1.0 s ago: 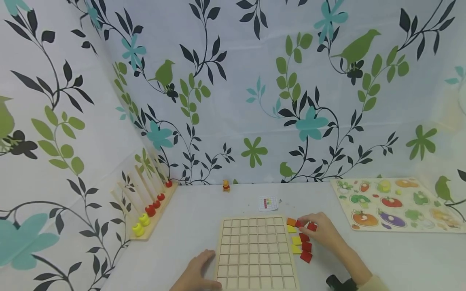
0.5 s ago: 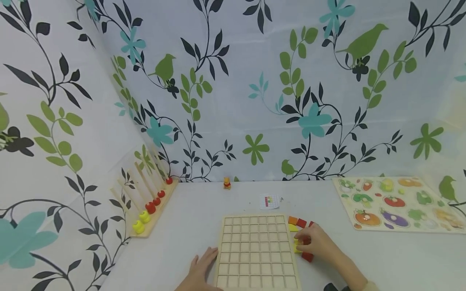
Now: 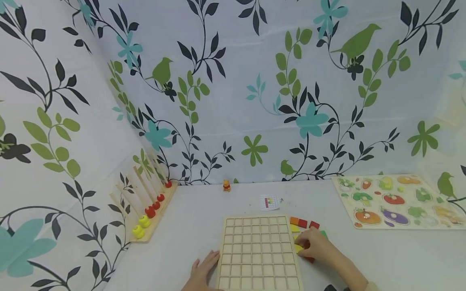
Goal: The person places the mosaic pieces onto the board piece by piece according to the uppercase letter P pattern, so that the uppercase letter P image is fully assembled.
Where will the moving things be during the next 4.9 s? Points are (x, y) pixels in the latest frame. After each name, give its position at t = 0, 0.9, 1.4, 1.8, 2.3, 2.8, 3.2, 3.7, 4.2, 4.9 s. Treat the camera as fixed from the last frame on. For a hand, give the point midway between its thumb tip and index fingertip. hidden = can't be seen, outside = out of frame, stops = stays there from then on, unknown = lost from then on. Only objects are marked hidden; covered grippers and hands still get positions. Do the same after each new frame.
yellow square tile: (299, 248) (298, 241) (277, 228) (269, 226) (265, 226) stops
right hand: (291, 248) (289, 242) (270, 227) (261, 225) (258, 226) (257, 228) (260, 224) (279, 212) (288, 212) (291, 219)

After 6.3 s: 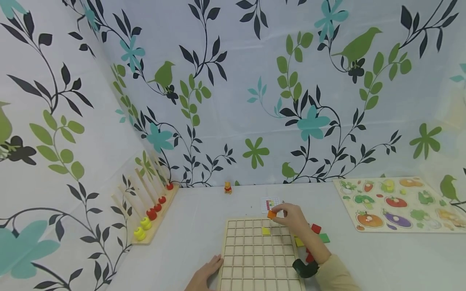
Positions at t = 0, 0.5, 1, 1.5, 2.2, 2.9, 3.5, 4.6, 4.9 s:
orange square tile: (272, 215) (258, 223) (256, 227) stops
right hand: (268, 214) (254, 222) (251, 227) (252, 228) (252, 229) (253, 228) (259, 225) (290, 214) (297, 217)

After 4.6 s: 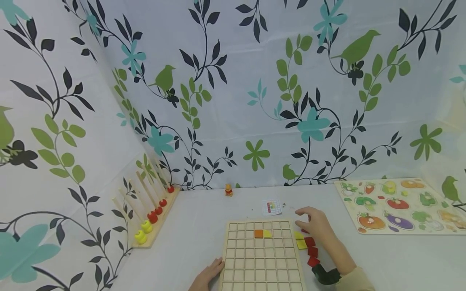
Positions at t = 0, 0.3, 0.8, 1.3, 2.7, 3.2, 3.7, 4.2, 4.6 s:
red square tile: (306, 229) (306, 229) (306, 228) (306, 228) (288, 219) (275, 217) (262, 217) (254, 223) (251, 228)
right hand: (291, 217) (298, 219) (301, 227) (303, 228) (284, 217) (271, 216) (259, 217) (250, 223) (247, 227)

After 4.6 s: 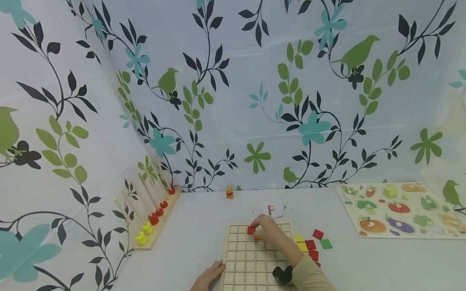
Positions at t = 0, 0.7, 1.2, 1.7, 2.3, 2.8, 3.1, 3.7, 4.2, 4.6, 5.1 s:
red square tile: (318, 234) (318, 234) (318, 234) (318, 234) (318, 234) (318, 234) (318, 234) (318, 234) (318, 233) (316, 232) (301, 227)
right hand: (248, 230) (247, 235) (247, 235) (248, 227) (275, 218) (301, 218) (306, 225) (311, 234) (314, 233) (312, 233) (297, 226)

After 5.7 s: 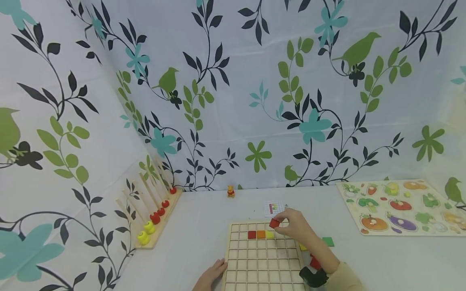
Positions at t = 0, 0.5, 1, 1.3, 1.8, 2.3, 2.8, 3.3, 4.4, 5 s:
red square tile: (275, 224) (261, 229) (253, 237) (252, 240) stops
right hand: (269, 224) (256, 229) (249, 236) (247, 240) (248, 244) (248, 246) (248, 241) (264, 232) (304, 235) (308, 242)

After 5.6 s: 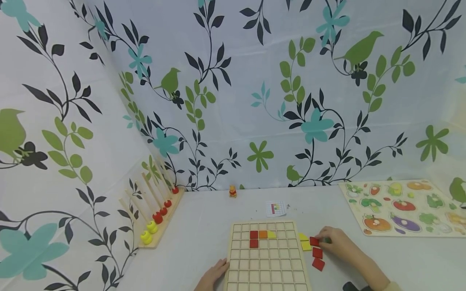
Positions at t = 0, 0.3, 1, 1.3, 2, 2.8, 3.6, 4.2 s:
red square tile: (315, 242) (316, 242) (305, 238) (292, 236) (263, 241) (256, 252) stops
right hand: (311, 243) (312, 242) (300, 239) (287, 236) (258, 240) (252, 250) stops

